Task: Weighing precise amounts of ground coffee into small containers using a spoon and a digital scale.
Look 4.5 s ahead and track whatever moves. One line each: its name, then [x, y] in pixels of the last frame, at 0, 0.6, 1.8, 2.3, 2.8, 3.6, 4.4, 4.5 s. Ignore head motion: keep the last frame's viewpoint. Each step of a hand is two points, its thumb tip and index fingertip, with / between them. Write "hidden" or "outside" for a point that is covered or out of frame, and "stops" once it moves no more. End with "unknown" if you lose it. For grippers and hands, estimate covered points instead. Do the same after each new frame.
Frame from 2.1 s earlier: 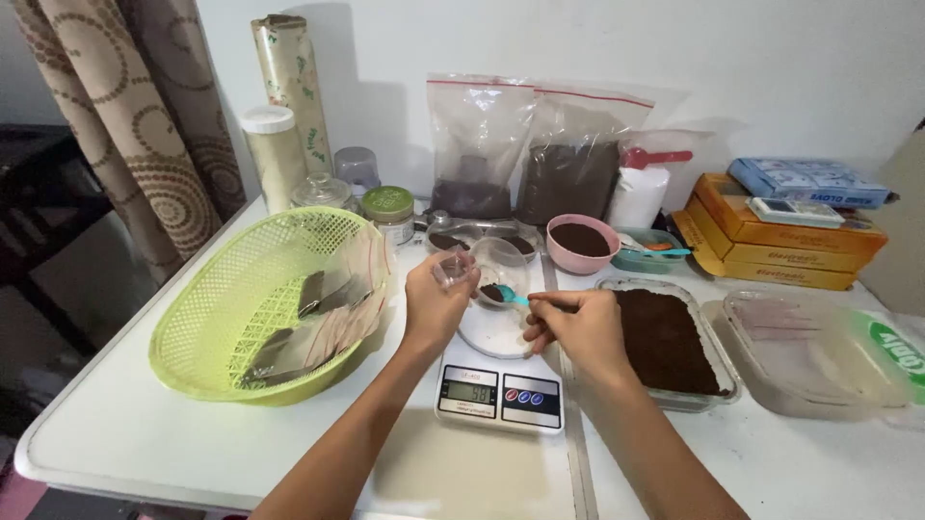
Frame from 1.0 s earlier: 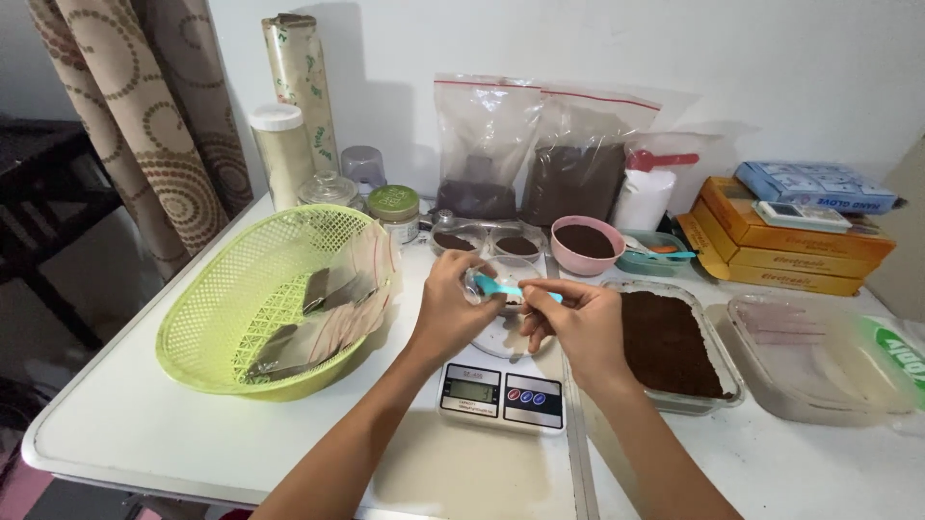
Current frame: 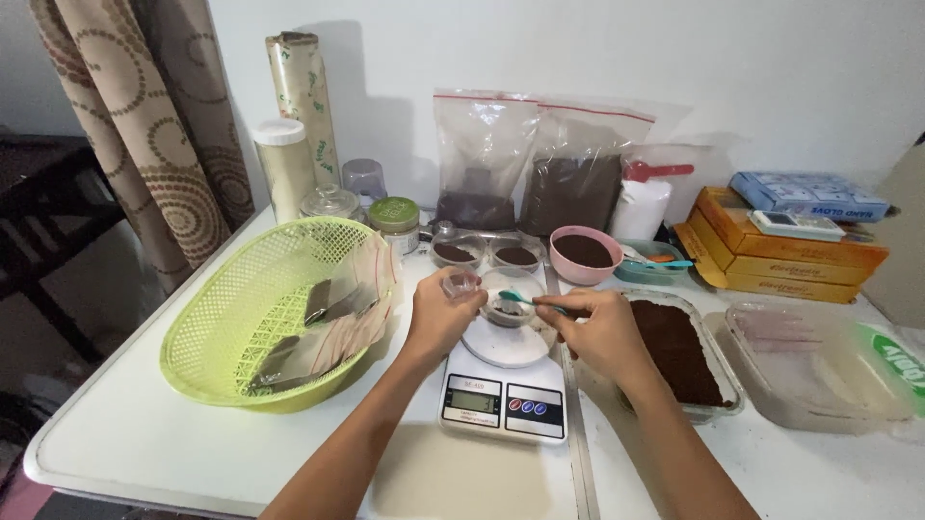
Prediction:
teal plastic spoon: [526, 300] [521, 291] [511, 298] [538, 282] [537, 292] [528, 291] [544, 277] [540, 284]
clear plastic cup: [509, 296] [513, 288] [510, 281] [509, 278] [511, 273] stops
left hand: [484, 297]/[477, 283] [486, 289]/[484, 280] [488, 282]/[482, 279] [485, 276]/[479, 275] [483, 273]/[477, 271] stops
right hand: [541, 311]/[535, 300] [544, 308]/[536, 297] [529, 312]/[523, 309] [558, 296]/[548, 285] [564, 298]/[560, 288] [549, 302]/[545, 288] [555, 290]/[554, 278] [550, 297]/[547, 287]

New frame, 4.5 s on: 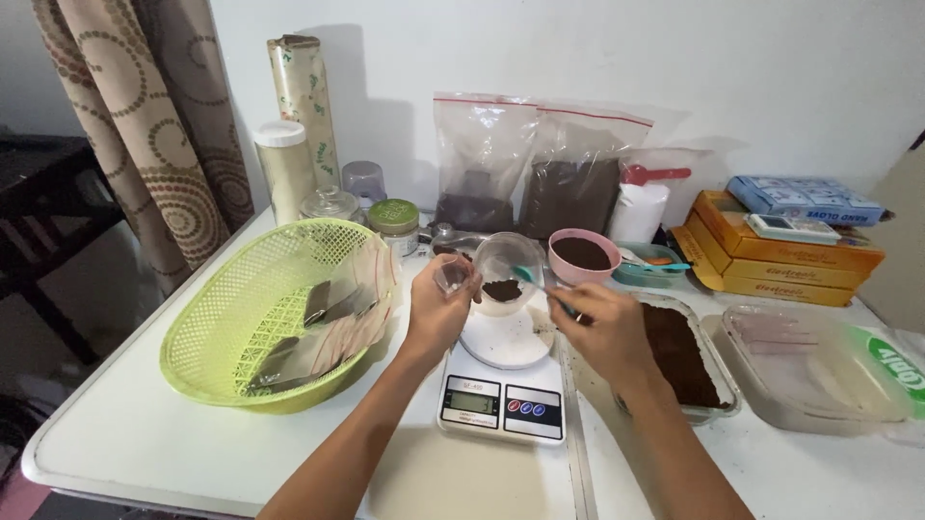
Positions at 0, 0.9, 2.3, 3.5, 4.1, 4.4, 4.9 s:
teal plastic spoon: [539, 286] [511, 305] [486, 294] [518, 290] [525, 285] [522, 282] [511, 298]
clear plastic cup: [507, 272] [500, 282] [507, 296] [510, 294] [510, 283] stops
small clear zip bag: [452, 276] [449, 278] [467, 291] [456, 285] stops
left hand: [482, 271]/[476, 271] [477, 277]/[473, 275] [492, 304]/[480, 287] [483, 291]/[479, 284] [482, 282]/[477, 279] stops
right hand: [549, 299]/[547, 289] [535, 312]/[529, 305] [511, 315]/[511, 297] [541, 303]/[535, 293] [546, 302]/[536, 292] [544, 298]/[535, 289] [532, 311]/[522, 305]

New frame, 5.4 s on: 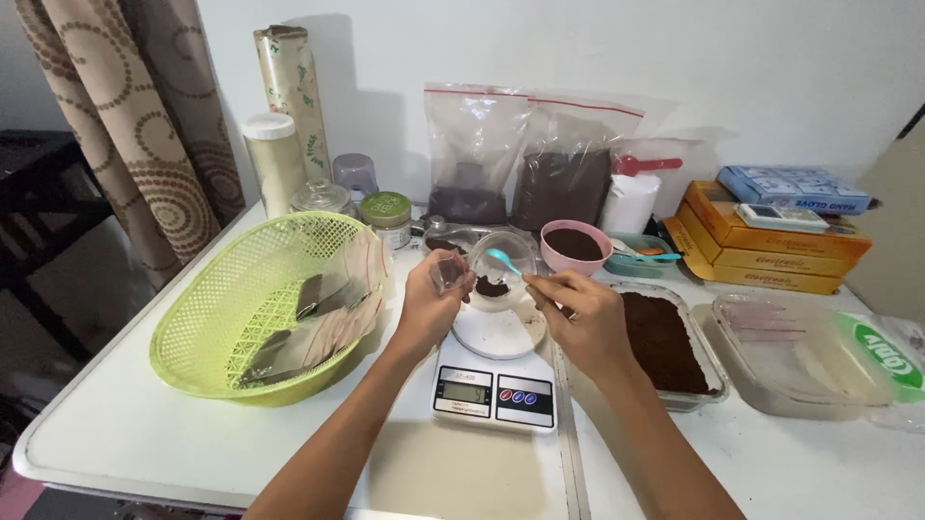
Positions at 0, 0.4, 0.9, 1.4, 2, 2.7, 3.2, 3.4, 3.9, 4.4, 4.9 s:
teal plastic spoon: [515, 269] [504, 288] [508, 287] [504, 292] [519, 295] [503, 299] [515, 283] [520, 276] [498, 288] [494, 292] [520, 267]
clear plastic cup: [502, 267] [500, 266] [498, 268] [496, 269] [499, 275] [494, 283] [495, 293] stops
small clear zip bag: [448, 273] [449, 272] [449, 274] [449, 275] [460, 284] [447, 277] [442, 281] [444, 280] [457, 285] stops
left hand: [474, 274]/[467, 271] [476, 271]/[468, 270] [475, 274]/[468, 272] [474, 274]/[469, 275] [479, 284]/[475, 277] [474, 277]/[471, 275] [466, 288]/[462, 285] [468, 289]/[459, 280] [479, 298]/[465, 283] [487, 303]/[472, 283] [480, 294]/[468, 284]
right hand: [534, 291]/[523, 279] [525, 303]/[515, 299] [525, 299]/[518, 298] [522, 305]/[514, 300] [519, 301]/[519, 300] [525, 303]/[522, 298] [540, 289]/[540, 288] [546, 282]/[544, 279] [524, 291]/[517, 284] [513, 294]/[512, 286] [541, 267]/[537, 261]

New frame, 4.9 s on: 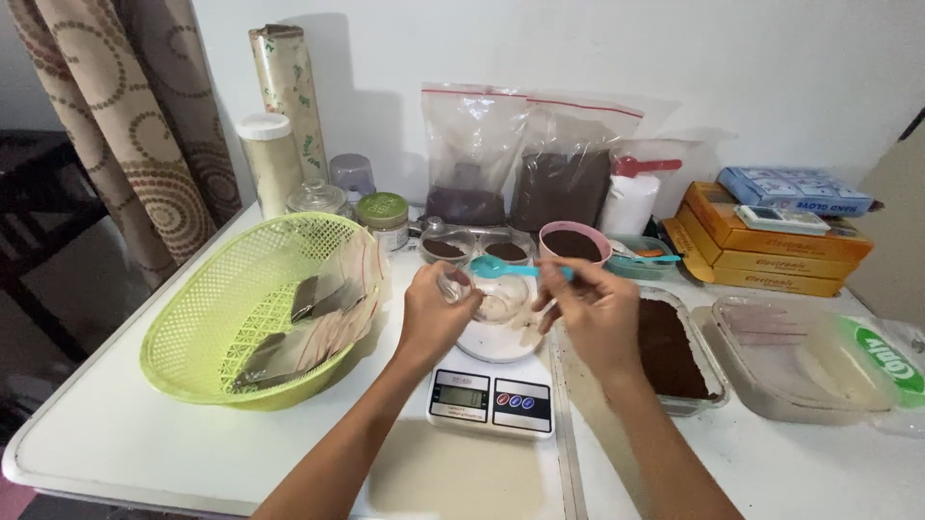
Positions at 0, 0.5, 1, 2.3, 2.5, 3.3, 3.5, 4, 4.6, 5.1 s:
teal plastic spoon: [517, 269] [506, 295] [517, 270] [754, 358] [754, 357] [788, 346] stops
clear plastic cup: [500, 295] [499, 283] [499, 278] [533, 255] [580, 257] [661, 248] [662, 250] [662, 248] [684, 282] [729, 285]
small clear zip bag: [454, 287] [449, 285] [446, 281] [469, 275] [510, 277] [596, 284] [595, 286] [588, 279] [597, 309] [604, 293]
left hand: [477, 296]/[465, 286] [473, 283]/[464, 281] [474, 279]/[464, 279] [504, 271]/[497, 270] [547, 280]/[537, 268] [632, 272]/[619, 273] [634, 274]/[621, 277] [624, 267]/[611, 274] [641, 292]/[632, 296] [640, 299]/[627, 290]
right hand: [539, 269]/[535, 263] [528, 305]/[519, 290] [537, 289]/[529, 277] [750, 356]/[733, 359] [727, 336]/[740, 355] [746, 234]/[761, 228] [740, 242]/[752, 230] [673, 302]/[711, 204] [665, 350]/[683, 231] [702, 341]/[722, 233]

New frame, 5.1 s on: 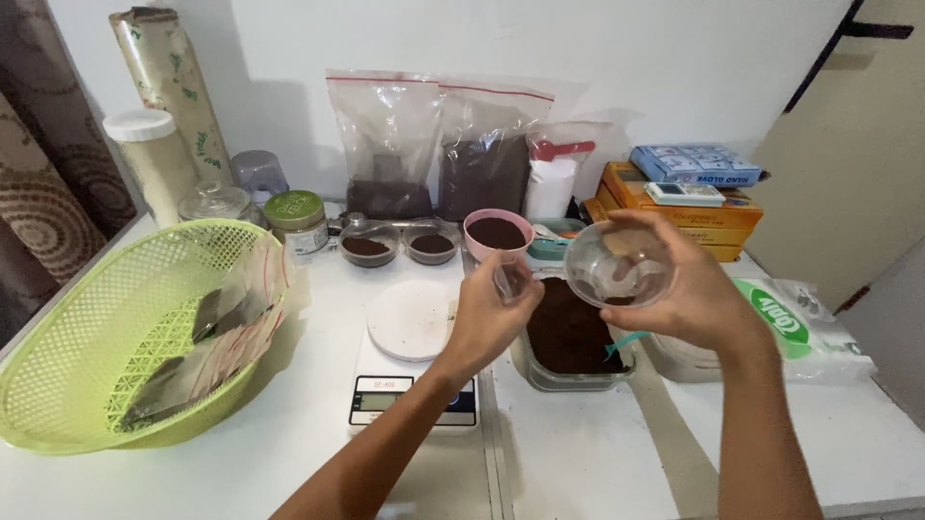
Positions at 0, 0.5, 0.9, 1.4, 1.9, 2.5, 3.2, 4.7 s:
clear plastic cup: [617, 266] [607, 240] [589, 239] [574, 246] [559, 253] [557, 254] [570, 230] [582, 257]
small clear zip bag: [510, 282] [552, 277] [565, 274] [566, 275] [554, 274] [553, 271] [549, 265] [516, 237]
left hand: [543, 285]/[532, 277] [583, 291]/[557, 275] [596, 291]/[566, 268] [596, 284]/[556, 263] [589, 277]/[549, 261] [589, 277]/[557, 259] [582, 281]/[555, 260] [551, 242]/[546, 227]
right hand: [596, 322]/[609, 215] [623, 286]/[577, 208] [614, 286]/[564, 213] [603, 303]/[559, 225] [600, 299]/[546, 230] [603, 289]/[540, 228] [624, 260]/[544, 200] [595, 311]/[565, 215]

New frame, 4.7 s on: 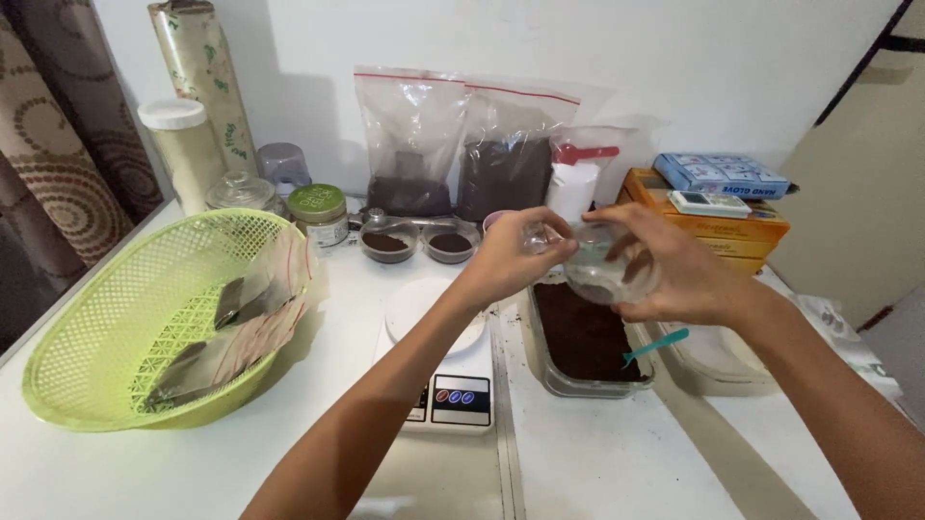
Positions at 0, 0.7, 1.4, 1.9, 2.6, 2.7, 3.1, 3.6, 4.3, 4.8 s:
clear plastic cup: [608, 263] [607, 279] [588, 268] [608, 256] [604, 253] [573, 250] [479, 262] [425, 299] [382, 318] [382, 318]
small clear zip bag: [542, 240] [525, 303] [516, 307] [542, 261] [437, 250] [419, 247] [380, 240] [373, 240] [419, 238] [468, 168]
left hand: [577, 246]/[573, 231] [569, 273]/[558, 273] [548, 271]/[536, 263] [572, 255]/[563, 258] [473, 253]/[452, 227] [462, 250]/[440, 231] [414, 251]/[402, 229] [371, 235]/[375, 206] [434, 194]/[416, 145] [457, 129]/[453, 163]
right hand: [618, 318]/[593, 219] [648, 275]/[637, 221] [597, 312]/[598, 238] [638, 263]/[643, 262] [630, 267]/[638, 278] [604, 264]/[606, 270] [527, 271]/[530, 266] [470, 295]/[477, 298] [429, 167]/[425, 179] [496, 137]/[500, 182]

